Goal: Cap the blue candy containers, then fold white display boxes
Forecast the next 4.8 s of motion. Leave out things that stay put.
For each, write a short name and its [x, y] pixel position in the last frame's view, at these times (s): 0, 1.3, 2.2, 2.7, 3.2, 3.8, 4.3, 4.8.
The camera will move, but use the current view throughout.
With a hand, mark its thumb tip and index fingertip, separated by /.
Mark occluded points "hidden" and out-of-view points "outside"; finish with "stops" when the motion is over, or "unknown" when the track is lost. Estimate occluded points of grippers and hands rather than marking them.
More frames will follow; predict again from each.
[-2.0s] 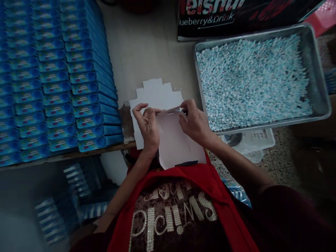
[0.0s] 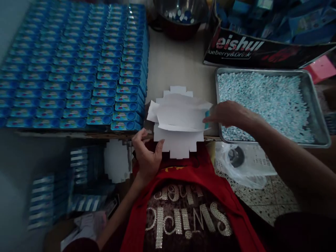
white and blue cardboard display box: [180, 114] [191, 133] [185, 135] [173, 113] [173, 110] [169, 111] [185, 118] [180, 114]
left hand: [163, 140]/[146, 130] [176, 107]/[173, 110] [165, 117]/[159, 112] [185, 127]/[184, 129] [177, 117]/[173, 119] [175, 124]/[170, 126] [180, 101]/[185, 105] [151, 130]/[148, 121]
right hand: [203, 119]/[216, 117] [195, 118]/[193, 111] [170, 116]/[172, 115] [194, 110]/[195, 103] [189, 124]/[182, 121] [177, 123]/[181, 121] [201, 110]/[196, 114] [196, 121]/[187, 122]

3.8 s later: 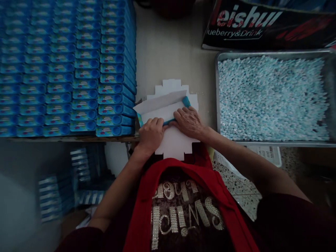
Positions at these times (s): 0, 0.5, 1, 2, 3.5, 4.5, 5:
white and blue cardboard display box: [163, 111] [177, 120] [173, 115] [171, 134] [176, 140] stops
left hand: [169, 125]/[164, 127] [170, 102]/[177, 106] [139, 136]/[135, 127] [148, 115]/[147, 105] [167, 119]/[166, 111] [161, 118]/[162, 111] [149, 122]/[152, 116]
right hand: [171, 123]/[176, 120] [196, 111]/[191, 115] [191, 122]/[181, 124] [160, 121]/[154, 118] [184, 115]/[175, 113] [172, 112]/[171, 117] [168, 111]/[168, 115]

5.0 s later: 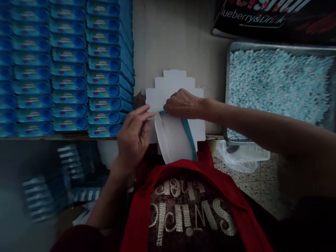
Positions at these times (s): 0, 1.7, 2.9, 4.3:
white and blue cardboard display box: [176, 137] [188, 118] [189, 119] outside
left hand: [153, 121]/[155, 113] [180, 117]/[174, 122] [179, 118]/[175, 108] [183, 121]/[186, 120]

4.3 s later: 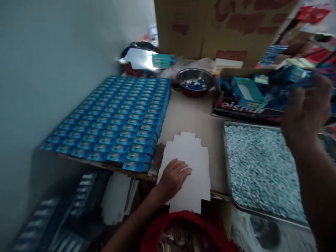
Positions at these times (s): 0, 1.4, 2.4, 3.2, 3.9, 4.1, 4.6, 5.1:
white and blue cardboard display box: [187, 170] [187, 168] [195, 169] [187, 175] [189, 177] [190, 175] [190, 177] [190, 178]
left hand: [187, 171]/[189, 171] [178, 137]/[175, 138] [175, 142]/[174, 143] [178, 141]/[180, 140] [180, 144]/[180, 146] [179, 145]/[184, 146] [178, 150]/[184, 143] [181, 148]/[178, 138]

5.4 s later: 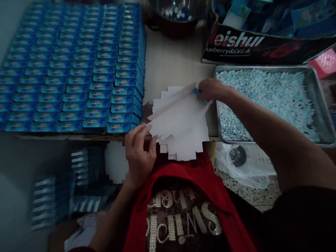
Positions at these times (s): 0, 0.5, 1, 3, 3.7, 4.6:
white and blue cardboard display box: [177, 114] [180, 121] [183, 134] [188, 125] [181, 118] [190, 119]
left hand: [157, 136]/[152, 129] [158, 119]/[149, 115] [170, 120]/[174, 111] [174, 135]/[177, 133] [180, 127]/[177, 124] [179, 110]/[180, 113]
right hand: [198, 100]/[204, 101] [175, 106]/[171, 101] [191, 121]/[182, 113] unknown

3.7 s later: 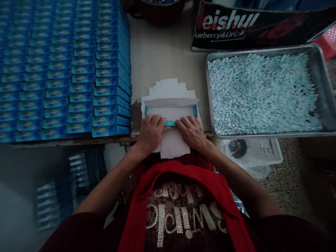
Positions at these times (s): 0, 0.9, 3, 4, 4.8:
white and blue cardboard display box: [171, 114] [180, 116] outside outside outside
white and blue cardboard display box: [172, 139] [172, 139] [172, 139] [173, 113] [185, 112]
left hand: [170, 124]/[167, 121] [166, 106]/[167, 109] [167, 95]/[162, 83] [167, 92]/[165, 82] [156, 93]/[158, 83]
right hand: [178, 126]/[176, 124] [198, 110]/[190, 117] [195, 65]/[193, 48] [172, 91]/[174, 83] [199, 97]/[204, 88]

